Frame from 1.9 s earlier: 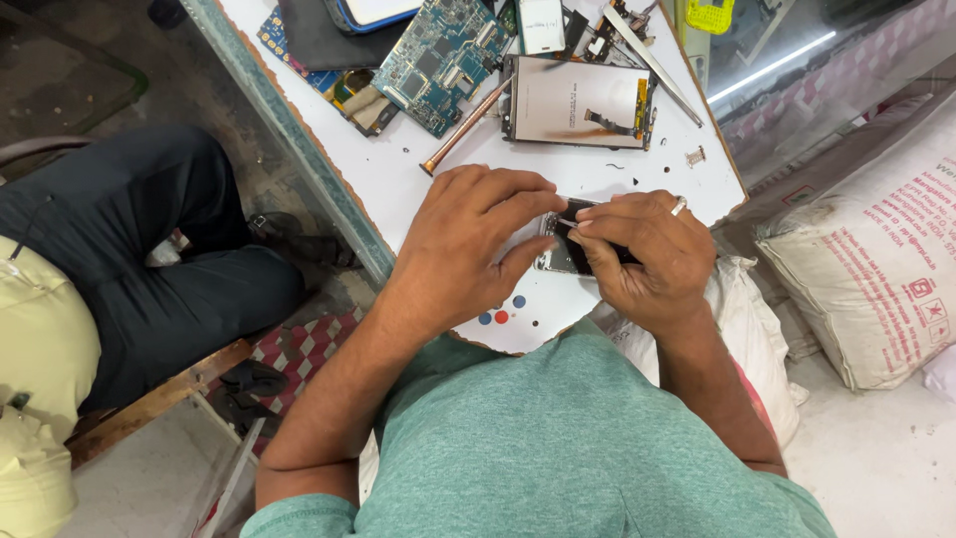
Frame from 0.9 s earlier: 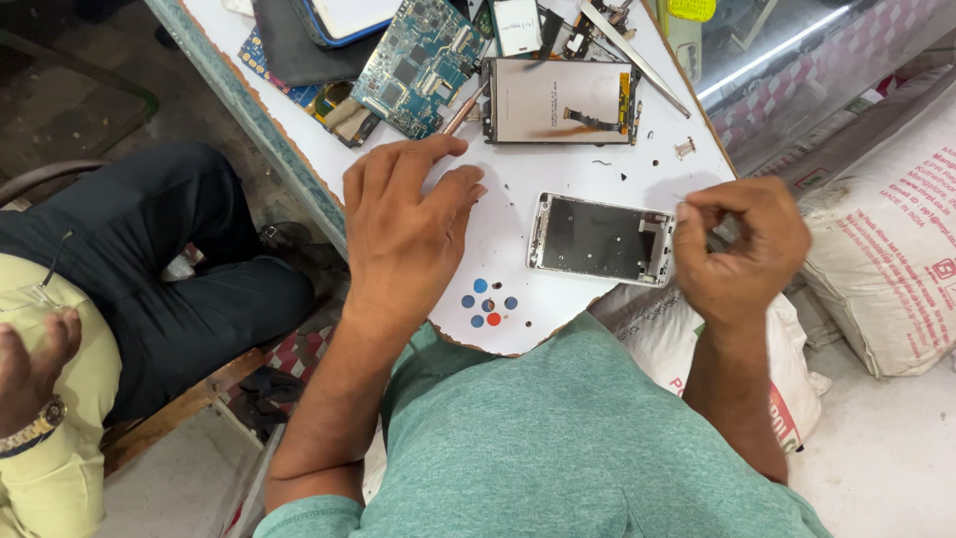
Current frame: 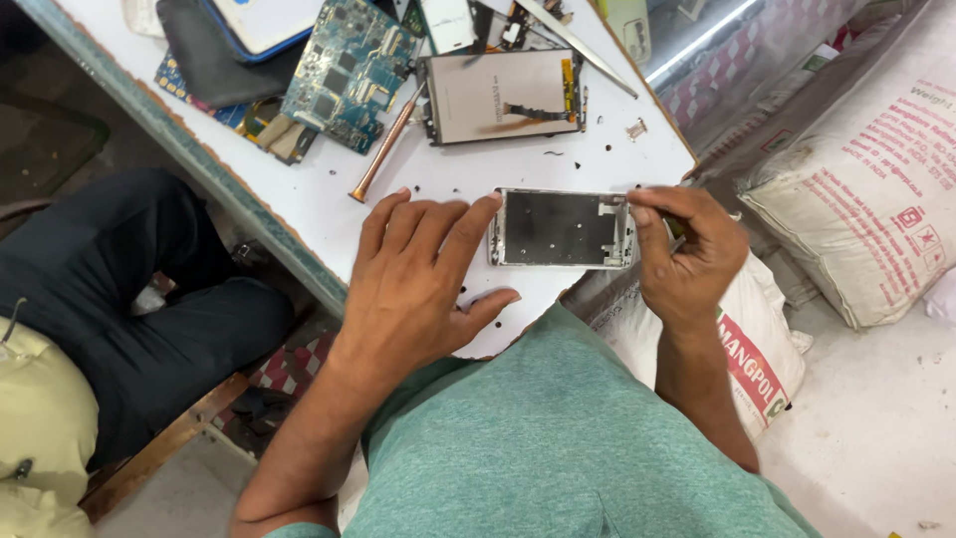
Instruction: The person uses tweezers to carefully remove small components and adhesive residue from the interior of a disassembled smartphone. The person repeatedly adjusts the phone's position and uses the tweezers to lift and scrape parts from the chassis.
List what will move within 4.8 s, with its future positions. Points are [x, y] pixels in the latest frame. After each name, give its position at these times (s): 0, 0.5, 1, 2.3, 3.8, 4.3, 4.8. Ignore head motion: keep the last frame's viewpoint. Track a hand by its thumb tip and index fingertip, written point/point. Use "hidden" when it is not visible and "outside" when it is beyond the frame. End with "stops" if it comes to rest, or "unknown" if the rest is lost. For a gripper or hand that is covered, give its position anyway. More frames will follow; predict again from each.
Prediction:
white smartphone chassis with black interior: [562, 229] [510, 234] [510, 243] [513, 227] [501, 246] [494, 250] [475, 252]
long metal tweezers: [580, 45] [580, 45] [580, 45] [580, 45] [580, 45] [611, 23] [518, 287]
left hand: [513, 296]/[492, 195] [503, 313]/[453, 251] [471, 322]/[502, 205] [494, 307]/[499, 197] [472, 329]/[453, 222] [472, 332]/[421, 246] [473, 330]/[397, 255]
right hand: [639, 205]/[644, 196] [602, 166]/[609, 159] [552, 225]/[559, 215] [481, 297]/[475, 296] [597, 186]/[610, 173] [649, 67]/[645, 30] [476, 282]/[484, 260]

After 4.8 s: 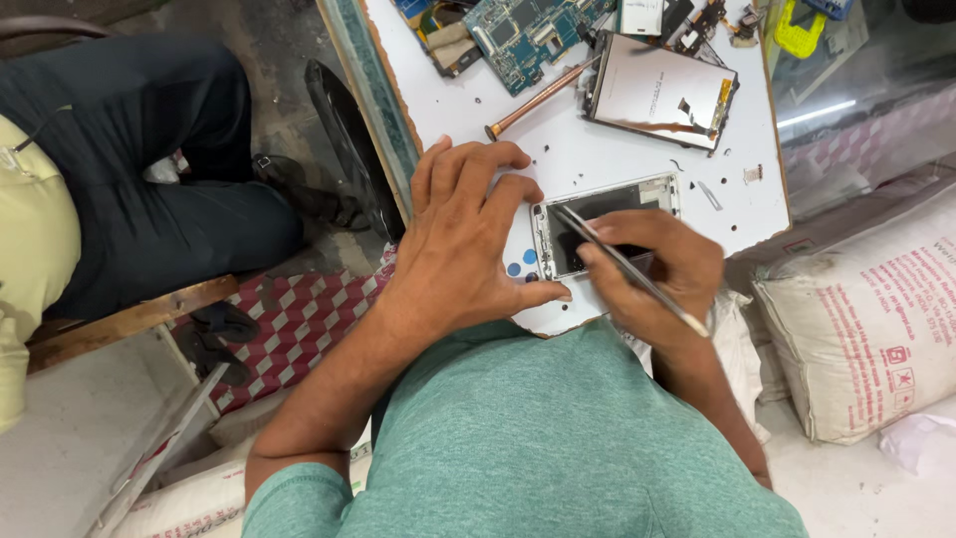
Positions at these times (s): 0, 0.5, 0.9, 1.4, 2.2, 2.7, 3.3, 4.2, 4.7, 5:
white smartphone chassis with black interior: [609, 223] [603, 220] [601, 220] [601, 218] [614, 226] [616, 223] [616, 223] [623, 251] [625, 237] [624, 228]
long metal tweezers: [632, 271] [605, 275] [612, 274] [606, 275] [614, 281] [609, 288] [615, 283] [619, 300] [609, 308] [608, 298]
left hand: [562, 296]/[533, 197] [561, 293]/[529, 206] [559, 291]/[532, 205] [558, 295]/[530, 206] [563, 294]/[536, 208] [570, 299]/[537, 208] [571, 294]/[536, 210] [579, 309]/[543, 227] [572, 294]/[544, 224] [569, 287]/[540, 217]
right hand: [586, 253]/[607, 235] [563, 249]/[568, 236] [567, 247]/[572, 236] [555, 248]/[566, 240] [561, 255]/[572, 245] [555, 247]/[565, 239] [566, 258]/[574, 240] [575, 275]/[575, 247] [571, 277]/[572, 258] [573, 262]/[577, 249]

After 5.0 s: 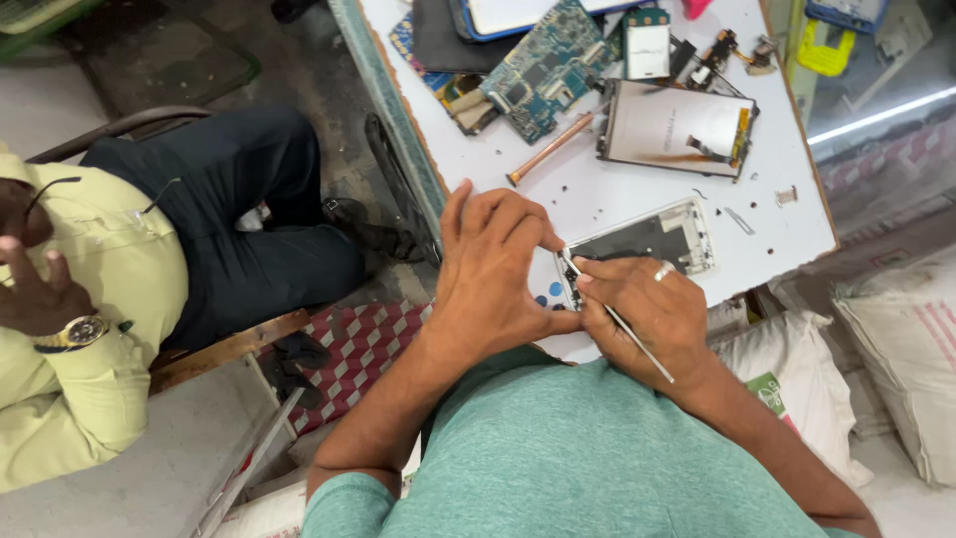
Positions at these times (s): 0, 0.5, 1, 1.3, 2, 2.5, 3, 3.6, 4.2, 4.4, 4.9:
white smartphone chassis with black interior: [635, 251] [634, 254] [634, 252] [633, 247] [633, 249] [636, 247] [636, 250] [635, 258] [635, 259] [638, 258] [649, 267]
long metal tweezers: [620, 321] [625, 314] [632, 311] [627, 310] [631, 311] [632, 315] [631, 313] [633, 312] [635, 312] stops
left hand: [586, 311]/[551, 247] [587, 325]/[552, 247] [587, 325]/[550, 247] [591, 318]/[551, 247] [583, 316]/[549, 247] [588, 314]/[553, 247] [590, 317]/[553, 250] [583, 318]/[553, 250] [585, 318]/[555, 251] [589, 322]/[556, 252] [565, 285]/[566, 262]

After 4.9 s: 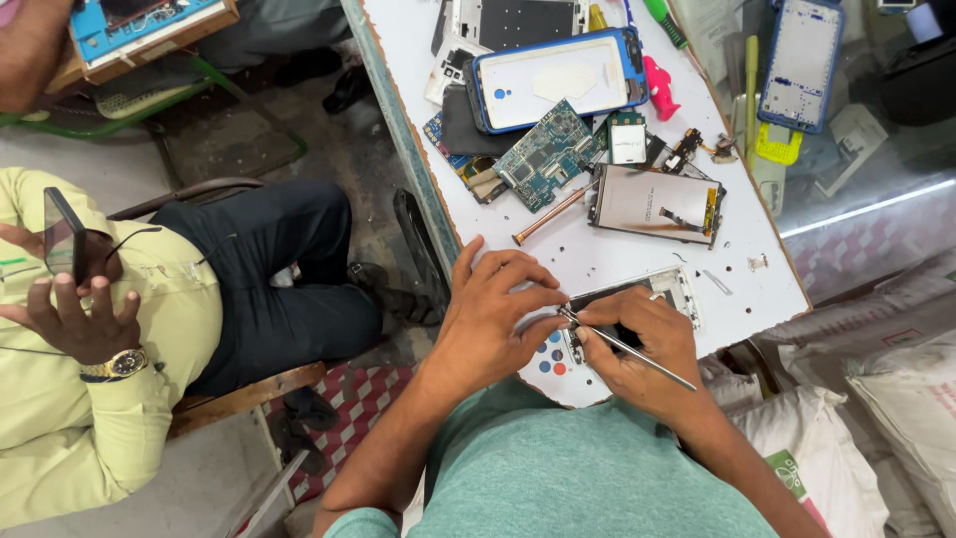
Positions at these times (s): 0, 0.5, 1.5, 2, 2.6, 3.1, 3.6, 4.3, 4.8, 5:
white smartphone chassis with black interior: [632, 311] [625, 314] [623, 309] [625, 303] [636, 304] [643, 303] [630, 287] [612, 278] stops
long metal tweezers: [629, 350] [635, 350] [712, 349] [635, 349] [742, 318] [762, 383] [755, 363] [735, 300] [734, 301] [710, 307]
left hand: [560, 326]/[559, 305] [553, 316]/[552, 308] [604, 366]/[593, 281] [601, 342]/[594, 273] [610, 351]/[607, 280] [618, 348]/[611, 278] [613, 338]/[606, 260] [593, 313]/[594, 260] [593, 314]/[604, 244] [592, 315]/[605, 246]
right hand: [581, 334]/[589, 319] [585, 331]/[588, 317] [677, 313]/[691, 297] [602, 322]/[609, 312] [700, 285]/[710, 275] [719, 340]/[728, 335] [706, 323]/[719, 317] [683, 276]/[692, 268] [680, 278]/[689, 272] [663, 289]/[667, 291]

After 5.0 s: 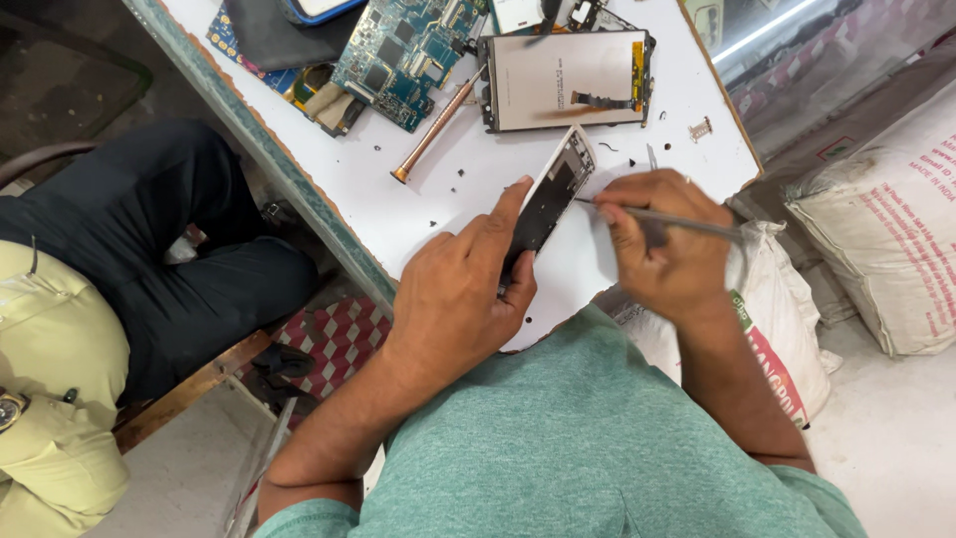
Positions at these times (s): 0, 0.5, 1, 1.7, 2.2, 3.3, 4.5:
white smartphone chassis with black interior: [542, 209] [536, 212] [534, 214] [518, 219] [517, 215] [541, 285] [544, 237]
long metal tweezers: [660, 218] [634, 257] [670, 199] [676, 180] [646, 160] [619, 193] [680, 321]
left hand: [525, 261]/[520, 176] [522, 260]/[516, 177] [521, 264]/[513, 179] [521, 264]/[497, 162] [516, 270]/[501, 190] [554, 278]/[530, 188] [534, 223]/[515, 154]
right hand: [603, 207]/[608, 208] [585, 220]/[585, 225] [611, 189]/[612, 186] [605, 178]/[606, 167] [582, 168]/[583, 163] [561, 194]/[563, 181] [624, 280]/[638, 275]

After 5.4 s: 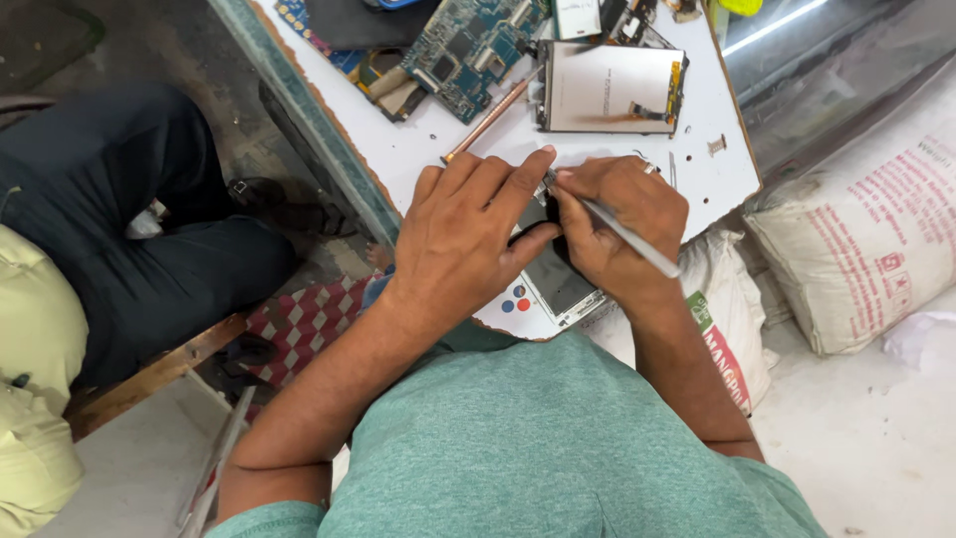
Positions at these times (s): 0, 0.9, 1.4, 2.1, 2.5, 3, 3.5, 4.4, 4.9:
white smartphone chassis with black interior: [550, 254] [571, 248] [574, 248] [559, 246] [558, 254] [560, 254] [565, 251] [554, 252] [556, 259]
long metal tweezers: [615, 227] [679, 345] [676, 350] [635, 297] [611, 243] [630, 220] [632, 219] [628, 241] [624, 238]
right hand: [559, 189]/[567, 182] [636, 311]/[646, 305] [642, 307]/[644, 307] [596, 256]/[598, 244] [570, 204]/[570, 193] [574, 197]/[576, 185] [579, 197]/[581, 182] [579, 208]/[585, 199] [578, 202]/[579, 190]

